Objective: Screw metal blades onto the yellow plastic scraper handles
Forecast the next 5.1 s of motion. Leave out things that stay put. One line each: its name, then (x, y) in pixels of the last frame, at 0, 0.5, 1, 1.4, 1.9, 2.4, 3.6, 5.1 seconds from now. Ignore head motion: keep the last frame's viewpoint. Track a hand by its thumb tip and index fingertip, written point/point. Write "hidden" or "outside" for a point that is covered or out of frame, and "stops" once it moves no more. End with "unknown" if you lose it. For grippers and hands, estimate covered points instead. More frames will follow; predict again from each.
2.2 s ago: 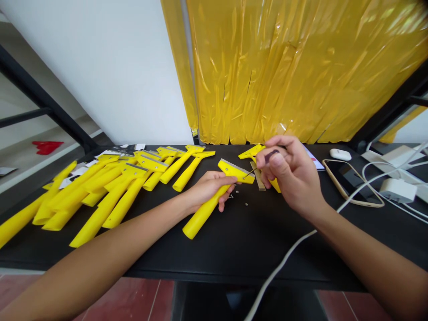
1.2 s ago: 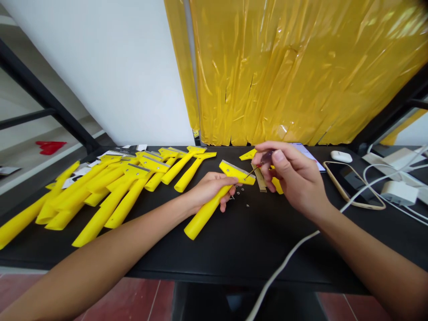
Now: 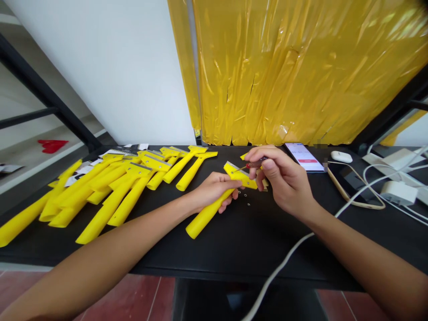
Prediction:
small dark red screwdriver: (250, 164) (237, 156) (238, 156) (236, 152) (234, 154) (238, 146) (236, 146) hidden
metal scraper blade: (239, 169) (243, 174) (247, 179) (247, 176) stops
right hand: (265, 163)/(251, 162) (237, 144)/(232, 150) (241, 139)/(236, 162) (235, 135)/(240, 138) (235, 136)/(223, 145) (243, 124)/(231, 138) (238, 133)/(224, 130) unknown

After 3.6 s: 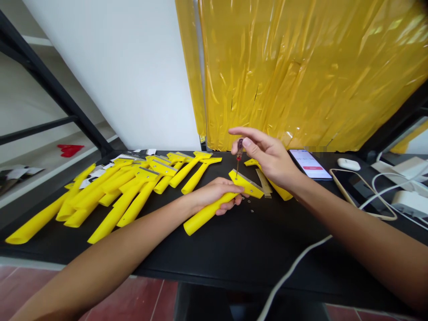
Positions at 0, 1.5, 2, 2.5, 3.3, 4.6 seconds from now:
yellow plastic scraper handle: (217, 204) (219, 205) (219, 206) (219, 205) (216, 182) (212, 183)
left hand: (250, 189)/(248, 197) (249, 190)/(248, 198) (249, 190)/(247, 198) (249, 190)/(248, 197) (229, 182)/(228, 181) (228, 185)/(234, 171)

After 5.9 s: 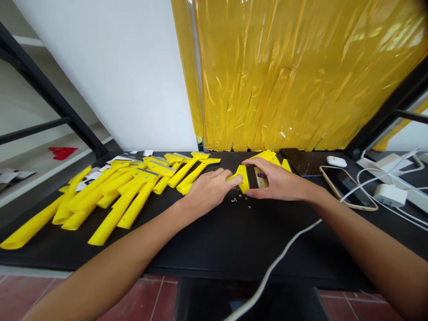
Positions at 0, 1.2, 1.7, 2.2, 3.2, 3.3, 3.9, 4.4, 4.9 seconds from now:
yellow plastic scraper handle: (217, 185) (216, 185) (215, 183) (213, 188) (270, 168) (274, 170) (277, 170) (273, 166) (273, 166)
yellow plastic scraper handle: (185, 168) (185, 168) (185, 168) (185, 168) (185, 168) (179, 172) (185, 165) (218, 192) (220, 195)
small dark red screwdriver: hidden hidden hidden hidden hidden hidden hidden (285, 146) (267, 162)
metal scraper blade: hidden hidden hidden hidden hidden hidden (208, 146) (237, 160) (238, 166)
small yellow clamp plate: (243, 178) (272, 157) (258, 174) (288, 162) hidden hidden hidden hidden hidden
left hand: (231, 184)/(238, 181) (220, 184)/(236, 183) (221, 183)/(234, 178) (228, 170)/(222, 167) (210, 163)/(207, 157) (200, 165)/(197, 160) (197, 160)/(195, 158) (237, 174)/(231, 179) (237, 179)/(232, 183)
right hand: (247, 193)/(242, 165) (268, 165)/(272, 144) (260, 188)/(257, 162) (289, 170)/(288, 154) (263, 170)/(275, 180) (267, 169)/(279, 174) (267, 168)/(281, 160) (284, 144)/(274, 146) (268, 158)/(261, 163)

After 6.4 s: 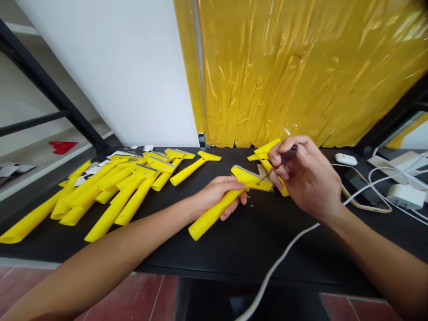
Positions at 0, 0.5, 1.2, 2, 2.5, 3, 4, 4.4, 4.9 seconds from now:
small dark red screwdriver: (280, 162) (274, 163) (271, 163) (273, 160) (273, 162) (273, 160) (264, 161) (261, 167) (248, 165)
metal scraper blade: (250, 173) (244, 167) (245, 170) (244, 169) (246, 170) (243, 168) (249, 172) (245, 170) hidden
left hand: (248, 185)/(248, 192) (243, 179)/(242, 185) stops
right hand: (295, 146)/(283, 153) (298, 146)/(276, 158) (283, 152)/(270, 157) (286, 148)/(267, 153) (283, 151)/(264, 143) (280, 152)/(272, 148) (281, 153)/(269, 155) (272, 165)/(261, 165) (250, 163)/(237, 167)

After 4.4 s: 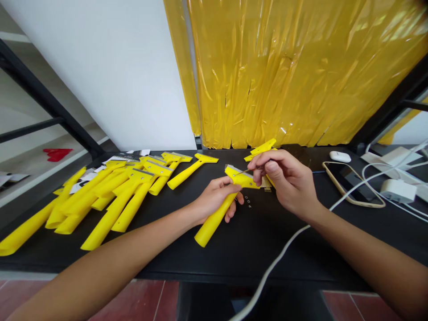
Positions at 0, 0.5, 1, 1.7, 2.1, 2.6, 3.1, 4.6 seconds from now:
small dark red screwdriver: (256, 168) (243, 166) (226, 156) (236, 152) (237, 155) (238, 150) (237, 156) (236, 151)
right hand: (267, 165)/(256, 166) (245, 165)/(233, 168) (223, 150)/(218, 157) (239, 126)/(232, 146) (235, 128)/(234, 146) (241, 121)/(231, 141) (236, 128)/(236, 146) (238, 128)/(230, 146)

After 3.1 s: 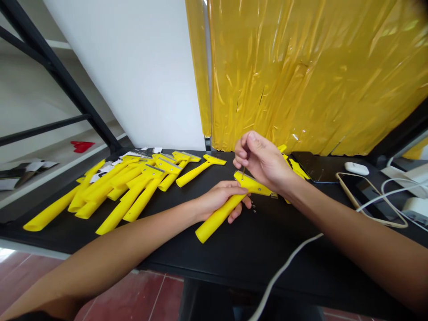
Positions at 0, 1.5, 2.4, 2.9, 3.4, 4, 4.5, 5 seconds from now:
yellow plastic scraper handle: (227, 208) (226, 206) (220, 197) (216, 183) (222, 184) (224, 187) (221, 187) (213, 183)
small dark red screwdriver: (245, 158) (246, 153) (266, 171) (276, 170) hidden hidden hidden hidden
metal scraper blade: hidden hidden (246, 170) (257, 176) (266, 181) stops
small yellow clamp plate: hidden hidden (251, 181) (242, 179) (246, 185) (255, 188) (298, 162) (299, 168)
left hand: (250, 189)/(249, 194) (249, 187)/(248, 192) (248, 189)/(244, 191) (236, 184)/(240, 178) (236, 188)/(244, 179) (240, 193)/(244, 184) (234, 190)/(243, 183) (228, 164)/(227, 169)
right hand: (247, 130)/(246, 148) (249, 131)/(239, 148) (248, 179)/(246, 180) (270, 168)/(263, 167) (278, 178)/(268, 180) (252, 207)/(246, 166) (294, 170)/(294, 150) unknown

